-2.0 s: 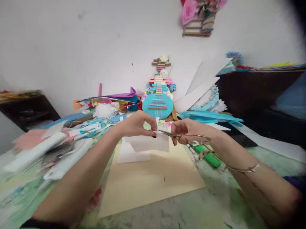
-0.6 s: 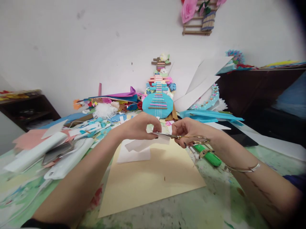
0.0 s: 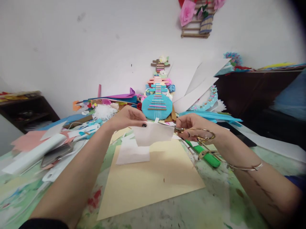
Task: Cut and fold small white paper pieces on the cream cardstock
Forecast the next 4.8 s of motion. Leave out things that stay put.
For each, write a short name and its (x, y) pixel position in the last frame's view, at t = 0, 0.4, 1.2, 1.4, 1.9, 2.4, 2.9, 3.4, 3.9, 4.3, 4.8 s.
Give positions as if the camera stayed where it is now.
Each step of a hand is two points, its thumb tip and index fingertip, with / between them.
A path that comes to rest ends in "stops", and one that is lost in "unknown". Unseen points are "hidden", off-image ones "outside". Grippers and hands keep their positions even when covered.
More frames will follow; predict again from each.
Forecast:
gold-handled scissors: (185, 131) (182, 130) (182, 126) (180, 129) (180, 132) (181, 132) (181, 131) (182, 132) (179, 135) (176, 138) (177, 139)
small white paper sheet: (152, 133) (150, 129) (151, 124) (151, 124) (150, 125) (152, 129) (153, 131) (157, 135) (153, 139) (155, 143) (153, 146)
left hand: (147, 126)/(147, 124) (143, 114)/(148, 110) (146, 121)/(146, 117) (143, 117)/(144, 113) (143, 118)/(145, 114) (141, 113)/(152, 113) (148, 121)/(151, 118) (151, 124)/(154, 122) (144, 124)/(155, 117) (156, 135)/(157, 134) (159, 138)/(161, 136)
right hand: (180, 140)/(180, 133) (174, 135)/(176, 128) (175, 130)/(179, 123) (173, 133)/(175, 127) (175, 130)/(173, 129) (174, 133)/(169, 126) (176, 132)/(169, 126) (179, 131)/(167, 125) (170, 141)/(166, 135) (170, 149)/(166, 138) (169, 148)/(166, 140)

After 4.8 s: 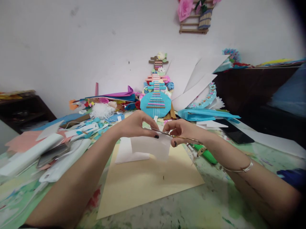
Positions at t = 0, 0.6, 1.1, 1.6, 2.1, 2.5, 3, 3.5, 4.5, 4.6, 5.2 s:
gold-handled scissors: (176, 137) (176, 137) (176, 137) (180, 130) (178, 131) (178, 133) (178, 135) (178, 134) (177, 134) (177, 134) (174, 135)
small white paper sheet: (152, 144) (154, 144) (153, 142) (154, 133) (153, 131) (153, 135) (155, 138) (154, 138) (153, 137) (153, 137) (151, 139)
left hand: (158, 135)/(160, 133) (158, 136)/(162, 134) (158, 137)/(165, 130) (149, 122)/(149, 116) (149, 122)/(150, 119) (150, 126)/(150, 123) (153, 130)/(156, 126) (153, 130)/(153, 127) stops
right hand: (168, 146)/(165, 138) (168, 148)/(165, 138) (169, 149)/(167, 138) (170, 140)/(170, 131) (167, 141)/(168, 130) (169, 139)/(163, 127) (173, 136)/(160, 128) (168, 141)/(162, 125) (173, 134)/(159, 125) (173, 133)/(158, 125) (171, 136)/(160, 123)

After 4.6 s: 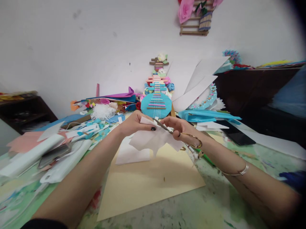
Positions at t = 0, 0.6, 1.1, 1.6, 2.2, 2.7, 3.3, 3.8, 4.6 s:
gold-handled scissors: (178, 135) (176, 136) (176, 136) (176, 137) (175, 138) (176, 133) (191, 128) (182, 130) hidden
small white paper sheet: (154, 138) (152, 140) (150, 141) (150, 143) (154, 144) (152, 143) (149, 136) (153, 142) (157, 152)
left hand: (155, 129)/(156, 128) (154, 130)/(154, 129) (155, 129)/(153, 130) (157, 132)/(158, 130) (161, 135)/(162, 134) (162, 132)/(158, 134) (153, 128)/(152, 127) (150, 129)/(152, 126) (149, 143)/(153, 136)
right hand: (174, 135)/(159, 126) (172, 138)/(161, 124) (169, 141)/(161, 123) (173, 133)/(159, 124) (169, 137)/(161, 123) (167, 128)/(165, 121) (185, 122)/(184, 119) (182, 133)/(178, 127) (169, 145)/(167, 137)

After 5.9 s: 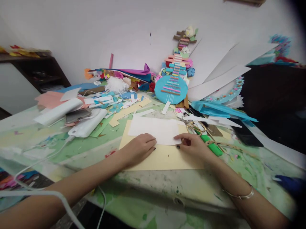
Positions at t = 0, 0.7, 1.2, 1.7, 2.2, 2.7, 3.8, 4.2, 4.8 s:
left hand: (154, 147)/(157, 146) (144, 142)/(150, 137) (150, 142)/(155, 138) (151, 137)/(152, 135) (150, 137)/(153, 133) (150, 136)/(152, 133) (150, 136)/(152, 130) (150, 137)/(152, 128) (158, 142)/(158, 144)
right hand: (180, 146)/(174, 140) (181, 144)/(176, 142) (180, 142)/(177, 142) (179, 139)/(179, 141) (180, 139)/(179, 142) (180, 138)/(180, 142) (177, 137)/(181, 142) (177, 137)/(181, 142) (178, 138)/(181, 140)

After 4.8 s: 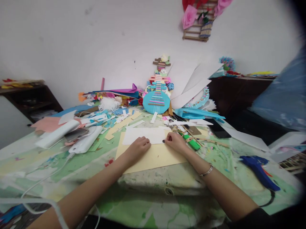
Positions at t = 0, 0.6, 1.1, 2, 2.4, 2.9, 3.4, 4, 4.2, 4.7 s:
left hand: (148, 146)/(149, 149) (154, 149)/(159, 144) (154, 150)/(155, 146) (151, 155)/(149, 146) (148, 154)/(144, 150) (148, 153)/(147, 144) (150, 153)/(151, 143) (150, 152)/(149, 144) (150, 152)/(146, 144) (146, 151)/(144, 145)
right hand: (166, 141)/(168, 142) (167, 141)/(169, 141) (168, 140)/(166, 137) (161, 151)/(163, 148) (163, 150)/(165, 149) (158, 151)/(157, 143) (159, 151)/(158, 142) (162, 150)/(164, 147) (163, 150)/(165, 147) (168, 148)/(168, 147)

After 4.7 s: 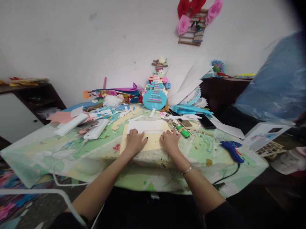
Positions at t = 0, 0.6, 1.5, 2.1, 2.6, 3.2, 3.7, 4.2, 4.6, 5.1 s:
gold-handled scissors: hidden hidden (174, 126) (173, 132) (169, 133) (169, 126) (168, 123) (166, 125) stops
small white paper sheet: (152, 127) (155, 126) (154, 126) (154, 127) (154, 127) (153, 121) (155, 125) (149, 124) stops
left hand: (145, 138)/(143, 134) (156, 132)/(156, 128) (154, 125)/(154, 127) (155, 126)/(154, 128) (154, 124)/(155, 124) (152, 123)/(152, 116) (150, 120)/(149, 108) (144, 117)/(145, 115) (145, 119)/(144, 118) (147, 117)/(147, 115)
right hand: (163, 135)/(163, 135) (173, 123)/(171, 117) (173, 133)/(169, 126) (171, 136)/(168, 132) (165, 136)/(164, 134) (171, 126)/(165, 128) (172, 123)/(166, 123) (168, 126)/(162, 127) (169, 128)/(161, 128) (169, 125)/(160, 129)

